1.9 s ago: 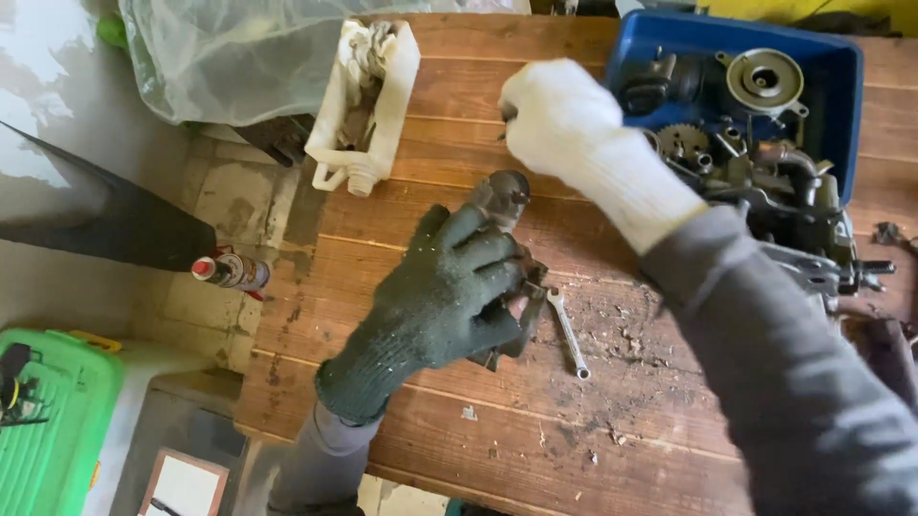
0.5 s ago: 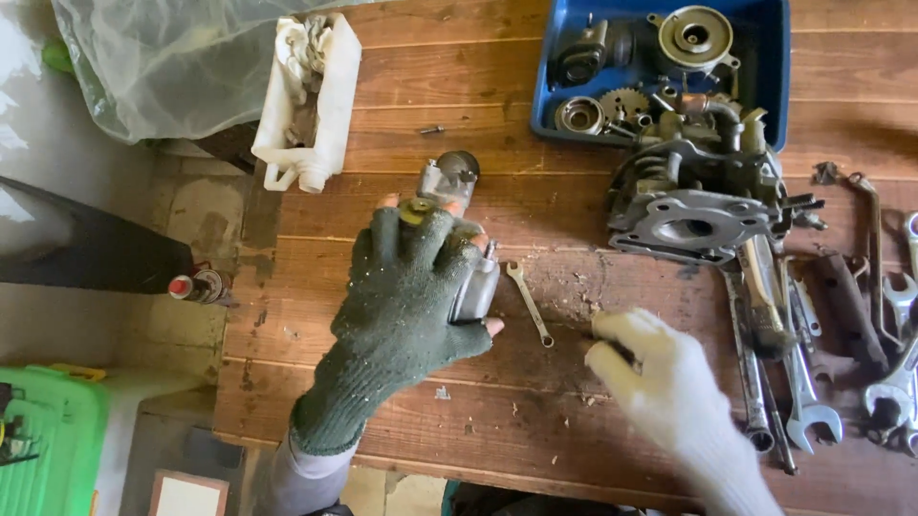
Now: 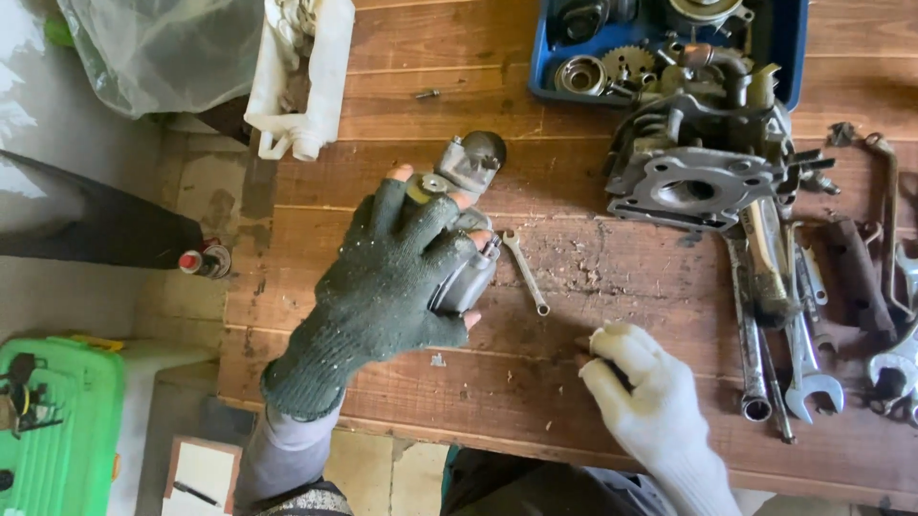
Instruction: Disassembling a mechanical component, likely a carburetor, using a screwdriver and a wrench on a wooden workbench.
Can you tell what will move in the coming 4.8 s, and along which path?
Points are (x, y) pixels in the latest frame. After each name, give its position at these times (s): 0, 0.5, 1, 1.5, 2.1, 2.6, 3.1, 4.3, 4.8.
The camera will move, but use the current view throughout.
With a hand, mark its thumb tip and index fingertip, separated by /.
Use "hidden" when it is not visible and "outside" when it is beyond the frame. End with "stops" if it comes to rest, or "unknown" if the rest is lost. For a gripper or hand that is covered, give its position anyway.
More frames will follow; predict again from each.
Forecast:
gray metal carburetor: (456, 229) (459, 258) (464, 252) (454, 225) (449, 244) (444, 245) stops
small combination wrench: (526, 272) (526, 272) (526, 272) (524, 271) (606, 275) (562, 288) (533, 268) (527, 242) (521, 237)
short metal bolt: (495, 245) (495, 245) (495, 245) (495, 245) hidden hidden (491, 289) stops
left hand: (472, 323)/(481, 234) (452, 265)/(472, 224) (444, 249)/(467, 207) (496, 318)/(475, 208) (451, 344)/(479, 255) (493, 318)/(478, 254) (494, 291)/(471, 247) (495, 286)/(486, 248) (490, 282)/(474, 238)
right hand: (590, 365)/(589, 353) (591, 361)/(589, 350) (587, 365)/(585, 350) (540, 308)/(548, 291) (581, 313)/(578, 302) (531, 304)/(541, 285) (507, 294)/(511, 272) (556, 226)/(552, 242) (525, 252)/(525, 241)

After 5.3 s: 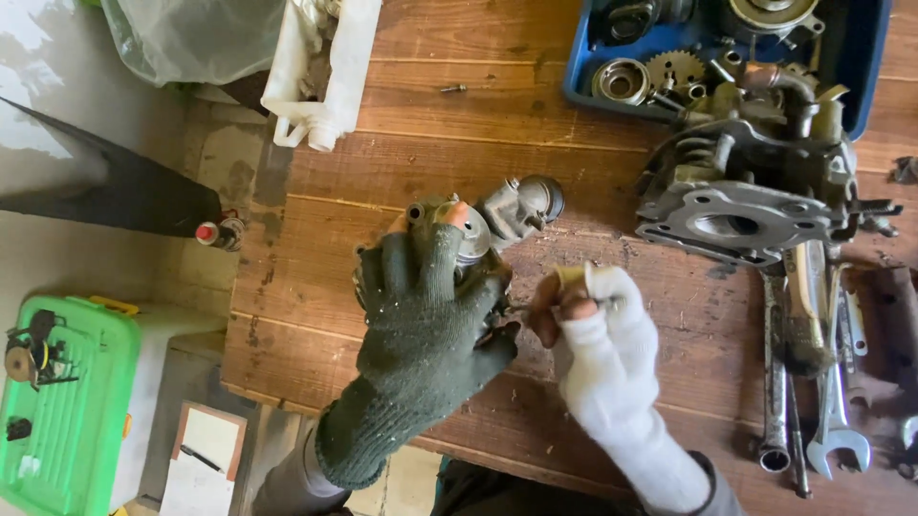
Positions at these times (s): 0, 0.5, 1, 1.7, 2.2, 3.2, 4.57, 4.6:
gray metal carburetor: (462, 255) (461, 246) (464, 245) (462, 253) (471, 251) (464, 279) stops
small combination wrench: (559, 304) (540, 283) (540, 282) (576, 287) (609, 298) stops
left hand: (505, 331)/(496, 268) (510, 325)/(498, 261) (509, 306)/(497, 260) (523, 343)/(503, 263) (488, 296)/(480, 220) (513, 210)/(530, 162) stops
right hand: (572, 317)/(561, 314) (587, 264)/(581, 274) (580, 267)/(566, 275) (566, 311)/(576, 281) (544, 315)/(536, 292) (521, 317)/(510, 322) (512, 316)/(510, 330) (512, 315)/(508, 329)

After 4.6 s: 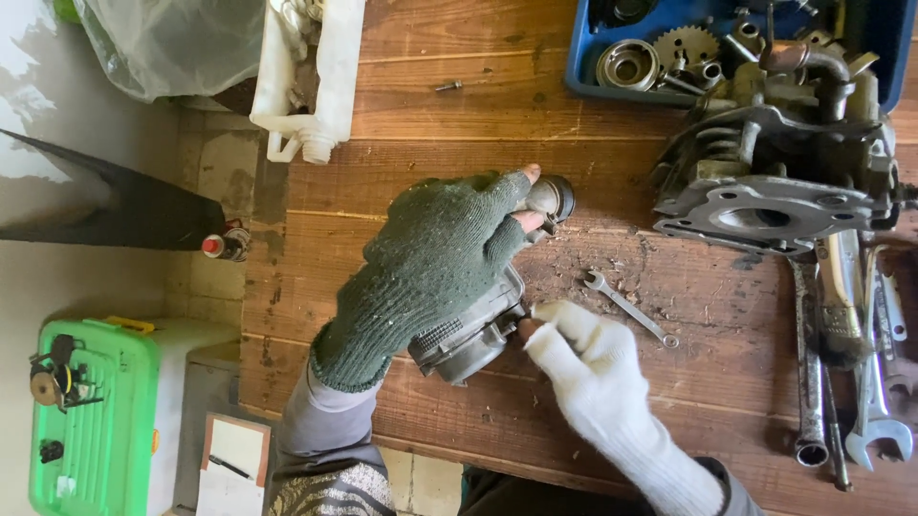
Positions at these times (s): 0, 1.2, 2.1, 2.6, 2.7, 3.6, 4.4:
gray metal carburetor: (479, 292) (479, 294) (481, 290) (483, 286) (483, 287) (480, 278) (474, 248)
short metal bolt: (524, 311) (523, 318) (529, 310) (533, 313) (533, 312) (527, 307) (520, 287)
left hand: (526, 223)/(535, 168) (531, 222)/(536, 170) (512, 248)/(509, 220) (477, 275)/(489, 227) (476, 274)/(487, 228) (461, 273)/(476, 223) (464, 255)/(462, 207)
right hand: (530, 328)/(526, 342) (529, 337)/(536, 344) (532, 335)/(528, 348) (534, 329)/(528, 347) (533, 327)/(523, 348) (531, 328)/(525, 348) (524, 327)/(505, 330)

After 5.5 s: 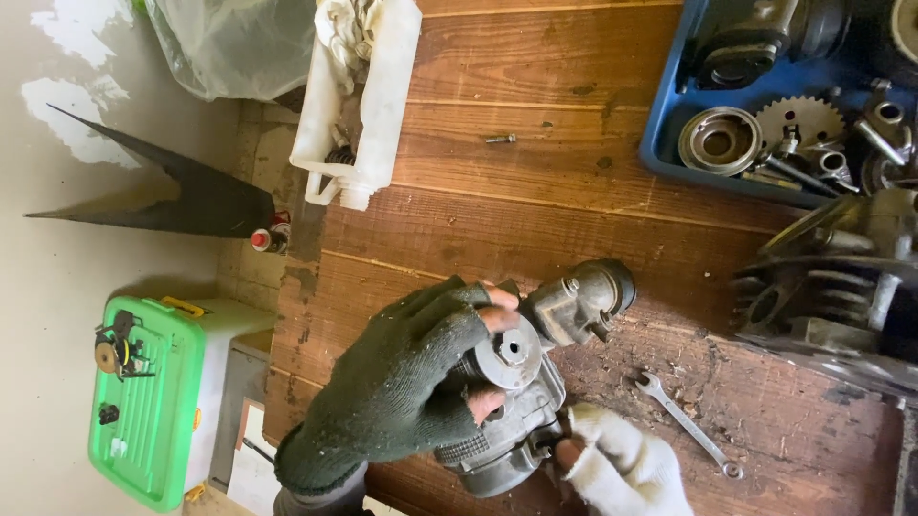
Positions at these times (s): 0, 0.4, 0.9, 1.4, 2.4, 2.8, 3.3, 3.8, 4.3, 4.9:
gray metal carburetor: (515, 383) (521, 389) (533, 413) (534, 440) (511, 455) (510, 457) (502, 453) (500, 443) (499, 420) (506, 417)
short metal bolt: (562, 421) (562, 426) (566, 451) hidden hidden hidden hidden hidden (551, 453) (558, 446)
left hand: (500, 392)/(508, 314) (510, 403)/(512, 312) (523, 437)/(516, 347) (512, 493)/(513, 392) outside/(480, 415) outside/(483, 416) outside/(475, 400) (460, 496)/(474, 378) (482, 444)/(481, 362) (492, 421)/(507, 371)
right hand: (563, 449)/(547, 440) (563, 456)/(547, 451) (571, 480)/(564, 473) (564, 511)/(559, 514) unknown

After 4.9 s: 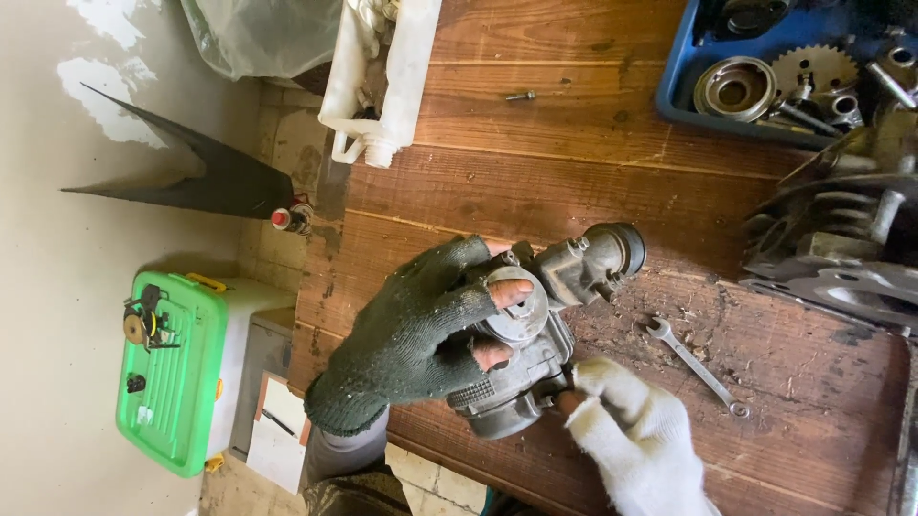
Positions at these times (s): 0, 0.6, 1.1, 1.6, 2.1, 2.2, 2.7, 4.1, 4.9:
left hand: (506, 339)/(521, 288) (516, 335)/(535, 272) (513, 337)/(534, 288) (513, 336)/(541, 276) (510, 334)/(537, 284) stops
right hand: (568, 400)/(556, 404) (580, 396)/(569, 399) (580, 398)/(569, 396) (573, 401)/(572, 399) (574, 405)/(578, 405) (580, 402)/(577, 402) (581, 400)/(568, 396) stops

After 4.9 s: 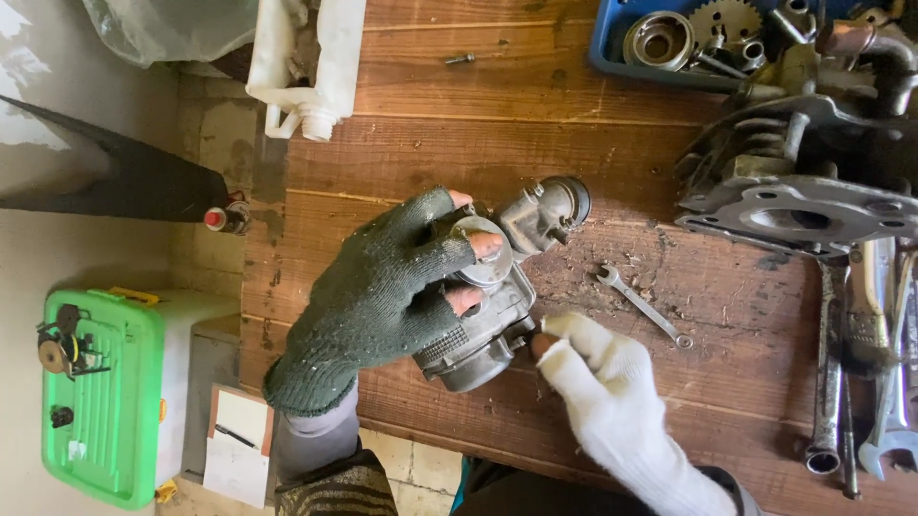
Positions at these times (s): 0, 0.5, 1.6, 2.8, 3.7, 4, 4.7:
short metal bolt: (535, 327) (536, 334) (537, 330) (537, 340) (553, 340) (534, 258) (514, 214)
left hand: (471, 287)/(493, 239) (472, 292)/(492, 237) (470, 293)/(488, 228) (471, 294)/(487, 227) (473, 343)/(471, 239) (478, 320)/(472, 240) (478, 314)/(470, 235)
right hand: (545, 348)/(533, 351) (536, 354)/(538, 348) (546, 352)/(527, 351) (536, 359)/(534, 338) (561, 359)/(565, 356) (560, 268)/(557, 253) (536, 215)/(526, 192)

